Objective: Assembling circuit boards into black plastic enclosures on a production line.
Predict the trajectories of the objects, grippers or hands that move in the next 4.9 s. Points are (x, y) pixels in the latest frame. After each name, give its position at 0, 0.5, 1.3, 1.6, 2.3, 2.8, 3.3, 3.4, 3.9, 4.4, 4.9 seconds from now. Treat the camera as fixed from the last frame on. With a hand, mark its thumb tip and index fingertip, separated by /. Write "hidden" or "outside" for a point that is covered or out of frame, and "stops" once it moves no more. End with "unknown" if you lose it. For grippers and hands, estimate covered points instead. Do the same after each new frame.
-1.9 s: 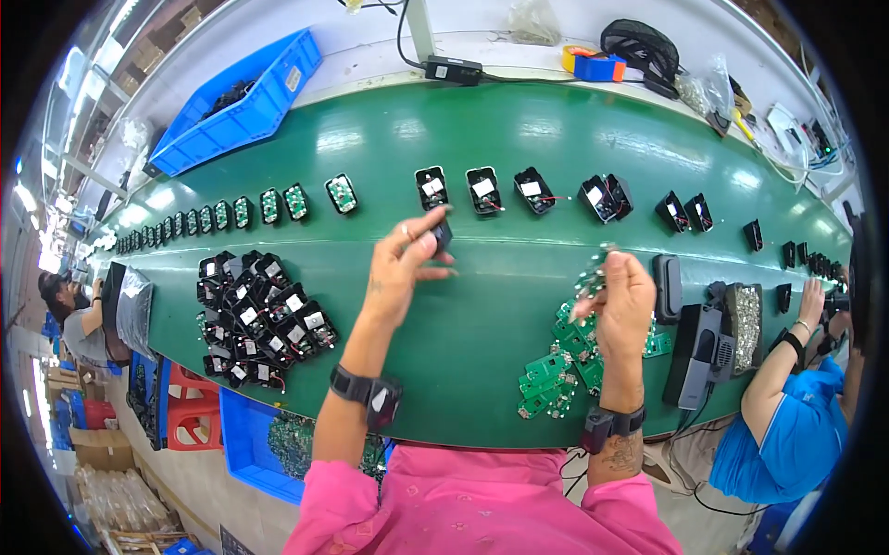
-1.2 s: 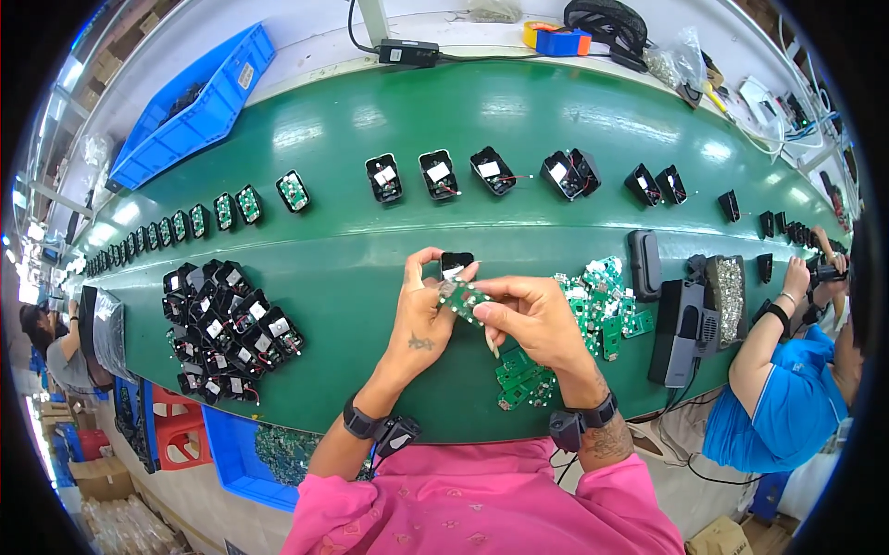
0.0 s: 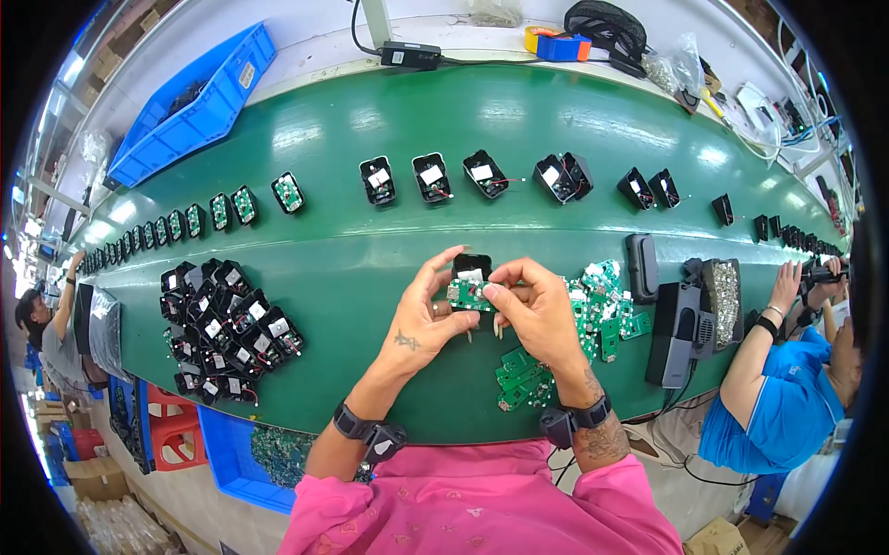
black plastic enclosure: (471, 272) (470, 272) (457, 266) (466, 271) (470, 277) (465, 269) (466, 276) (468, 278) (469, 274) (467, 286) (474, 291)
green circuit board: (469, 294) (466, 297) (462, 289) (467, 295) (471, 298) (463, 293) (489, 282) (486, 293) (470, 293) stops
left hand: (483, 322)/(461, 252) (474, 303)/(461, 254) (458, 296)/(441, 250) (464, 302)/(452, 255) (461, 306)/(466, 270) (474, 306)/(451, 253) (468, 314)/(451, 252) (469, 311)/(452, 253) (453, 294)/(454, 254) (458, 286)/(456, 262) (463, 288)/(460, 265)
right hand: (489, 289)/(491, 282) (484, 298)/(481, 281) (477, 304)/(479, 301) (479, 308)/(482, 307) (478, 309)/(482, 309) (495, 280)/(504, 280) (491, 285)/(489, 300) (497, 279)/(498, 308) (480, 295)/(490, 309) (482, 292)/(489, 285) (480, 289)/(477, 260)

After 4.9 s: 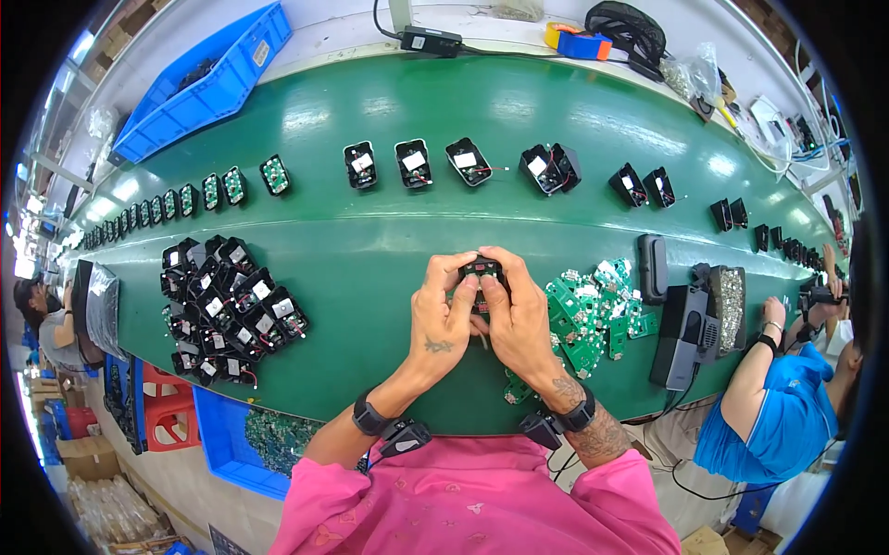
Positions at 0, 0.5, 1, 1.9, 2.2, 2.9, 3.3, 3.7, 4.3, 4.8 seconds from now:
black plastic enclosure: (482, 282) (507, 304) (346, 188) (275, 175) stops
green circuit board: (481, 286) (409, 233) (344, 188) (275, 173) stops
black plastic enclosure: (360, 165) (360, 165) (360, 165) (353, 167) (420, 216) (491, 273) (501, 275) (493, 275) (486, 263) (486, 264)
green circuit board: hidden hidden hidden (529, 321) (532, 300) (509, 292) (497, 289) (490, 290) (485, 281) (485, 282)
left hand: (471, 278)/(469, 255) (488, 309)/(487, 299) (322, 178)/(325, 167) (370, 192)/(350, 146) (401, 219)/(414, 187) (484, 290)/(500, 283) (493, 306)/(500, 263) (489, 297)/(493, 251) (481, 289)/(482, 245) (477, 290)/(485, 252)
right hand: (489, 280)/(487, 250) (488, 317)/(500, 291) (533, 259)/(539, 238) (530, 336)/(544, 321) (535, 299)/(534, 264) (533, 276)/(531, 293) (518, 278)/(513, 293) (512, 285)/(518, 268) (506, 290)/(509, 285) (495, 297)/(499, 295)

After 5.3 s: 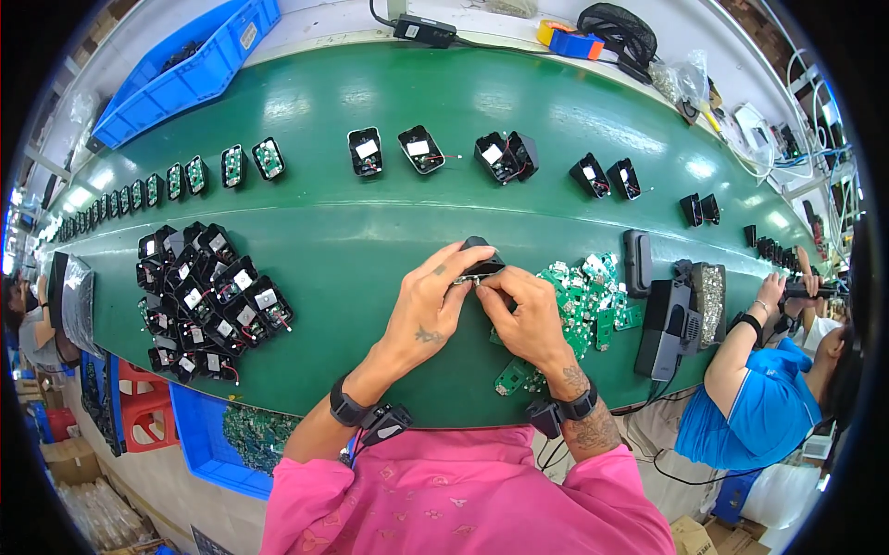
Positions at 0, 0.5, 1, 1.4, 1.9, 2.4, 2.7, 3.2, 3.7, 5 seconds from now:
black plastic enclosure: (479, 258) (471, 253) (478, 255) (478, 269) (471, 255) (474, 266) (474, 272) (479, 278) (292, 148) (288, 151)
green circuit board: (475, 277) (472, 269) (481, 271) (488, 303) (476, 278) (473, 270) (474, 273) (477, 281) (292, 146) (289, 149)
black plastic enclosure: (365, 151) (365, 151) (365, 151) (365, 151) (365, 151) (365, 151) (365, 151) (365, 151) (365, 151) (465, 248)
left hand: (463, 282)/(485, 247) (463, 276)/(471, 235) (480, 295)/(471, 236) (474, 295)/(482, 248) (451, 273)/(457, 228) (464, 264)/(462, 240) (463, 267)/(466, 250) (470, 272)/(467, 250) (286, 140)/(282, 130) (449, 267)/(462, 265)
right hand: (482, 292)/(486, 290) (486, 284)/(489, 281) (505, 276)/(504, 275) (509, 273)/(507, 299) (484, 285)/(491, 300) (490, 283)/(494, 285) (480, 282)/(482, 241) (482, 274)/(483, 240) (570, 244)/(569, 238) (503, 301)/(501, 308)

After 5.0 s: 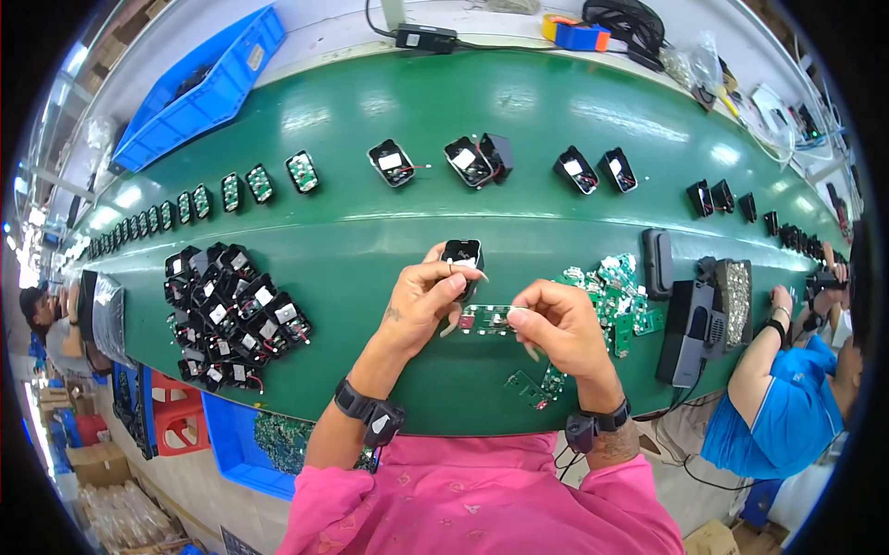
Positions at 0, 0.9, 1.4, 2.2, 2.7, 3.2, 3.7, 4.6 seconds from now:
black plastic enclosure: (463, 264) (481, 276) (498, 277) (483, 263) (491, 267) (495, 271) (479, 262) (484, 274)
green circuit board: (489, 319) (495, 300) (490, 298) (487, 283) (494, 289) (500, 293) (495, 283) (497, 306)
left hand: (461, 278)/(475, 275) (495, 323)/(500, 273) (500, 312)/(490, 255) (483, 291)/(472, 245) (488, 294)/(482, 249) (488, 303)/(504, 264) (494, 301)/(483, 247) (478, 299)/(491, 257)
right hand: (513, 311)/(513, 317) (510, 299)/(515, 310) (514, 293)/(521, 293) (506, 295)/(510, 293) (503, 304)/(508, 303) (503, 308)/(508, 307) (518, 282)/(521, 278) (500, 309)/(508, 322)

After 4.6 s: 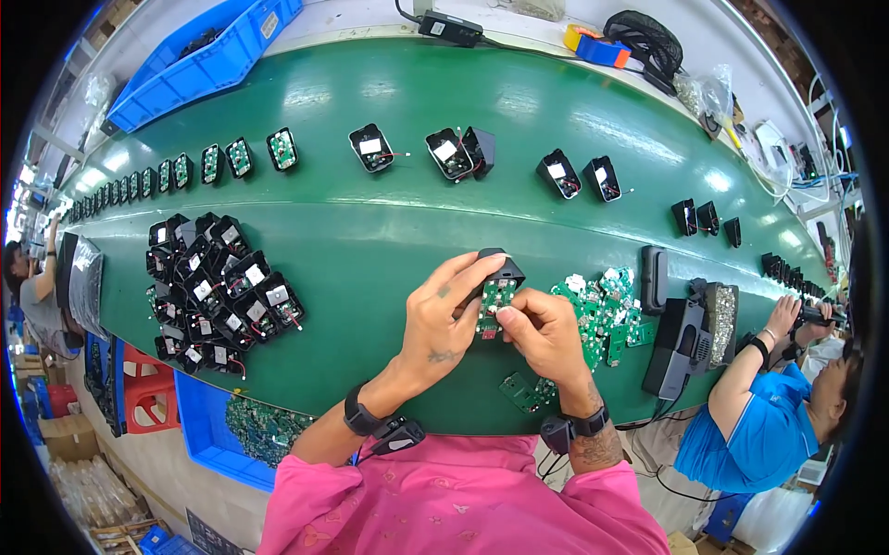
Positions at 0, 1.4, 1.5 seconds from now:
green circuit board: (496, 307) (498, 283) (495, 277)
left hand: (476, 297)/(496, 256) (488, 270)/(491, 244) (487, 265)/(491, 240)
right hand: (499, 309)/(504, 324) (501, 271)/(503, 238) (499, 267)/(501, 235)

